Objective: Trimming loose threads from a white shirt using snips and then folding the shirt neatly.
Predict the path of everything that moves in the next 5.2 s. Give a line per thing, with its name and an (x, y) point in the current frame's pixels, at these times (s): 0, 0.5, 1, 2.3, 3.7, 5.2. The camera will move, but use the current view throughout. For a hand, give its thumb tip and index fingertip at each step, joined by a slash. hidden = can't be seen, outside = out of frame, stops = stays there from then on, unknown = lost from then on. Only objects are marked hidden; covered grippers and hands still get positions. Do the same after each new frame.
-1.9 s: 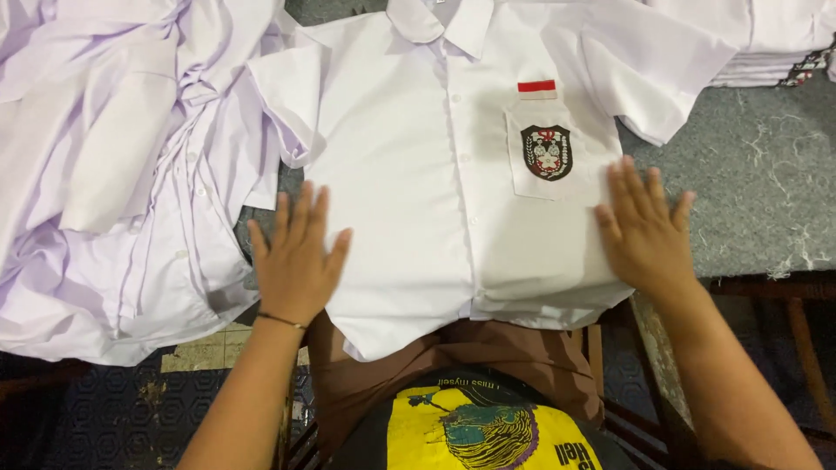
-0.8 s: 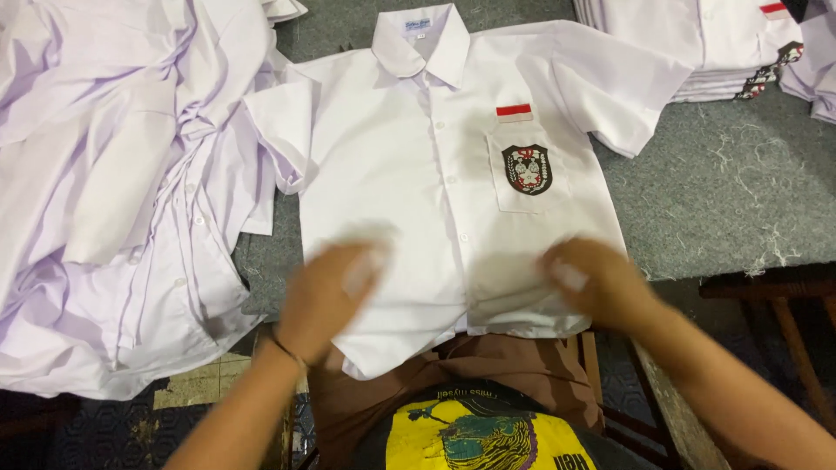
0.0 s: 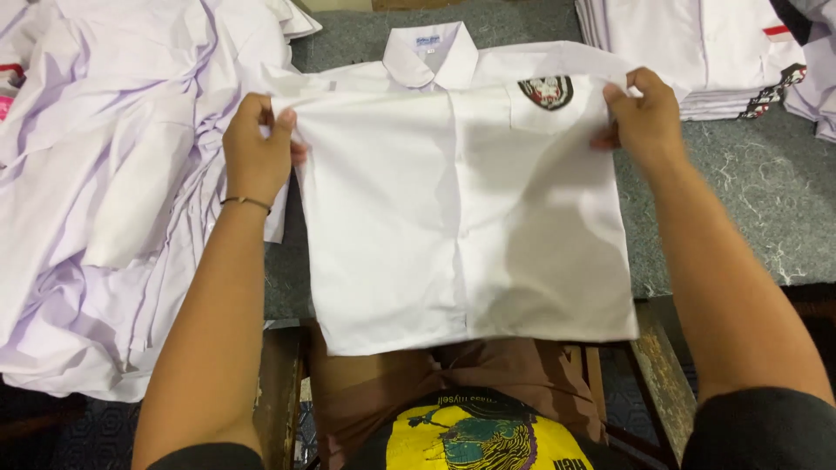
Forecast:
left hand: (286, 108)/(279, 122) (380, 198)/(371, 167) (462, 292)/(468, 285) (477, 289)/(476, 265) (479, 291)/(482, 262) (480, 290)/(483, 261)
right hand: (609, 87)/(624, 99) (529, 180)/(548, 147) (492, 280)/(487, 274) (454, 258)/(455, 215) (588, 160)/(612, 131) (534, 229)/(542, 189)

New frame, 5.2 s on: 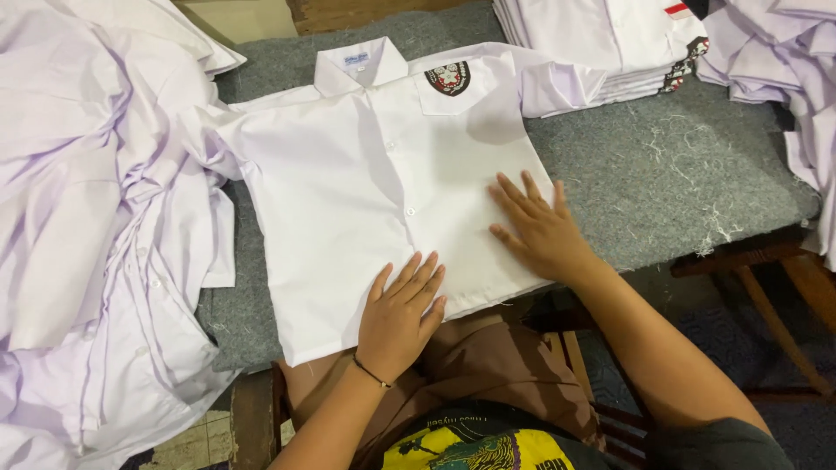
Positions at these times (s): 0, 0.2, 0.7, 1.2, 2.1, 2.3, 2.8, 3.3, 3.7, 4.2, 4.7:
left hand: (445, 299)/(444, 269) (444, 298)/(443, 269) (422, 293)/(421, 282) (326, 207)/(305, 175) (215, 336)/(194, 301) (257, 339)/(254, 338) (312, 371)/(312, 362) (271, 398)/(286, 400) (159, 415)/(174, 433) (290, 343)/(263, 327) (275, 350)/(261, 335)
right hand: (488, 228)/(490, 188) (535, 190)/(551, 157) (429, 292)/(415, 252) (428, 292)/(414, 252) (429, 290)/(413, 251) (429, 289)/(413, 250) (427, 288)/(413, 250) (426, 290)/(412, 250) (432, 292)/(411, 250) (433, 313)/(415, 264) (461, 317)/(425, 276)

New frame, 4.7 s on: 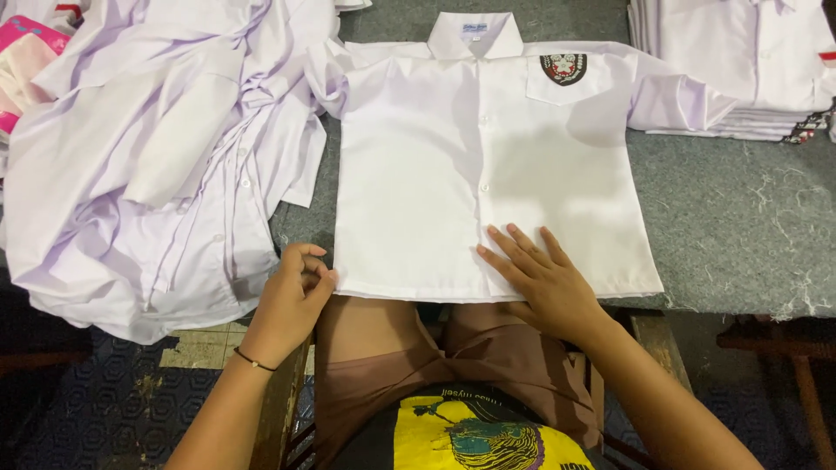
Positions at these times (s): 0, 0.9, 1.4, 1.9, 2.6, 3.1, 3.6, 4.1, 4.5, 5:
white short-sleeved shirt with badge: (485, 164) (489, 212) (484, 213) (484, 202) (443, 218) (426, 218) (435, 205) (463, 211) (565, 198) (701, 301)
left hand: (329, 275)/(319, 258) (337, 392)/(364, 351) (362, 223)/(360, 193) (423, 236)/(428, 220) (419, 135)/(364, 116) (388, 125)/(346, 127) (397, 137)/(390, 101) (391, 179)/(417, 149) (409, 131)/(419, 143) (445, 265)/(465, 273)
right hand: (503, 303)/(481, 252) (553, 409)/(506, 381) (557, 387)/(514, 377) (612, 162)/(616, 156) (456, 271)/(447, 244) (446, 310)/(440, 283) (567, 184)/(564, 151) (621, 163)/(620, 159) outside unknown

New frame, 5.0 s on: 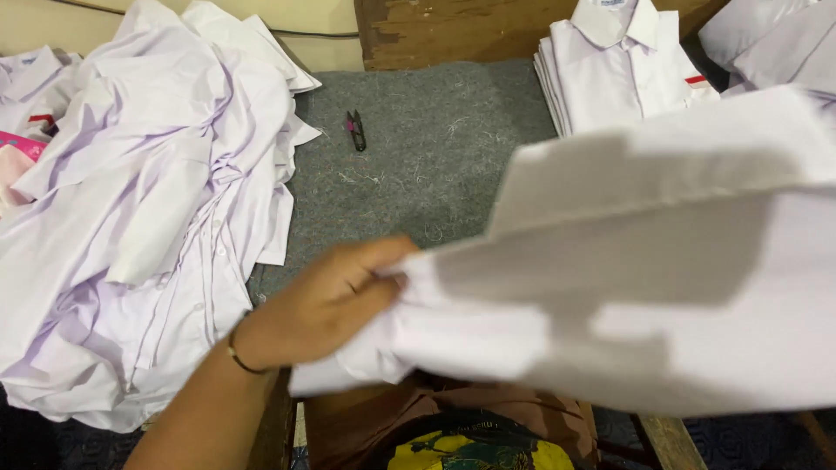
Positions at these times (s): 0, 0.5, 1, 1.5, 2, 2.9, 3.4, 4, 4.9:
white short-sleeved shirt with badge: (614, 281) (546, 271) (415, 303) (435, 298) (429, 290) (439, 306) (465, 283) (456, 282) (463, 278)
left hand: (404, 283)/(422, 287) (362, 307)/(355, 318) (257, 348)/(243, 358) (393, 170)/(369, 151) (386, 145)/(385, 147) (217, 171)/(223, 179) (197, 217)/(211, 213) (284, 169)/(276, 152) (311, 135)/(307, 127)

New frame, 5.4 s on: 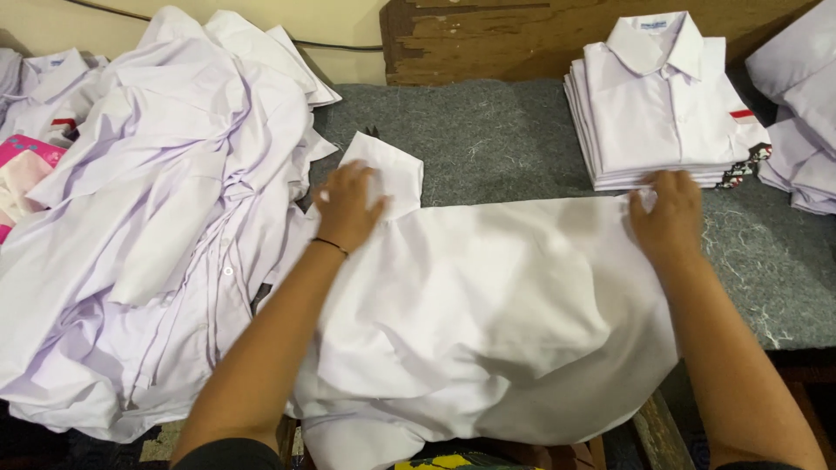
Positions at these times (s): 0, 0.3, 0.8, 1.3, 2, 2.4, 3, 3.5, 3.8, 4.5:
white short-sleeved shirt with badge: (477, 320) (474, 308) (474, 308) (474, 308) (474, 308) (474, 308) (474, 308) (465, 305) (466, 304) (479, 303)
black and pink thread snips: (371, 134) (371, 134) (371, 134) (371, 134) (366, 128) (392, 106) (462, 132) stops
left hand: (386, 198)/(376, 176) (428, 224)/(414, 191) (423, 218)/(410, 188) (407, 193)/(393, 170) (375, 128)/(357, 127) (393, 117)/(384, 105) (390, 148)/(385, 123) (271, 311)/(252, 301) (256, 310)/(244, 312) (331, 289)/(302, 256)
right hand: (638, 195)/(645, 185) (550, 211)/(548, 184) (417, 153)/(415, 137) (422, 164)/(417, 151) (401, 184)/(395, 165) (402, 185)/(396, 166) (409, 178)/(402, 161) (405, 179)/(403, 158) (406, 178)/(403, 160) (339, 269)/(320, 239)

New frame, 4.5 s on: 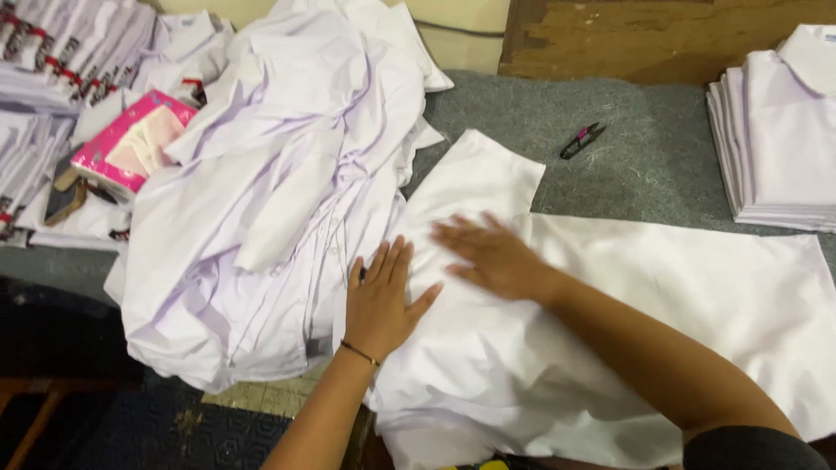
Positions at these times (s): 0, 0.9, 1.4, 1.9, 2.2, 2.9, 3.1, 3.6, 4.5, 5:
right hand: (447, 268)/(431, 235) (503, 176)/(501, 142) (535, 170)/(548, 143) (523, 176)/(537, 147) (515, 203)/(511, 170) (526, 193)/(517, 180) (492, 213)/(485, 201) (491, 220)/(488, 214) (550, 169)/(555, 167) (551, 188)/(552, 187)

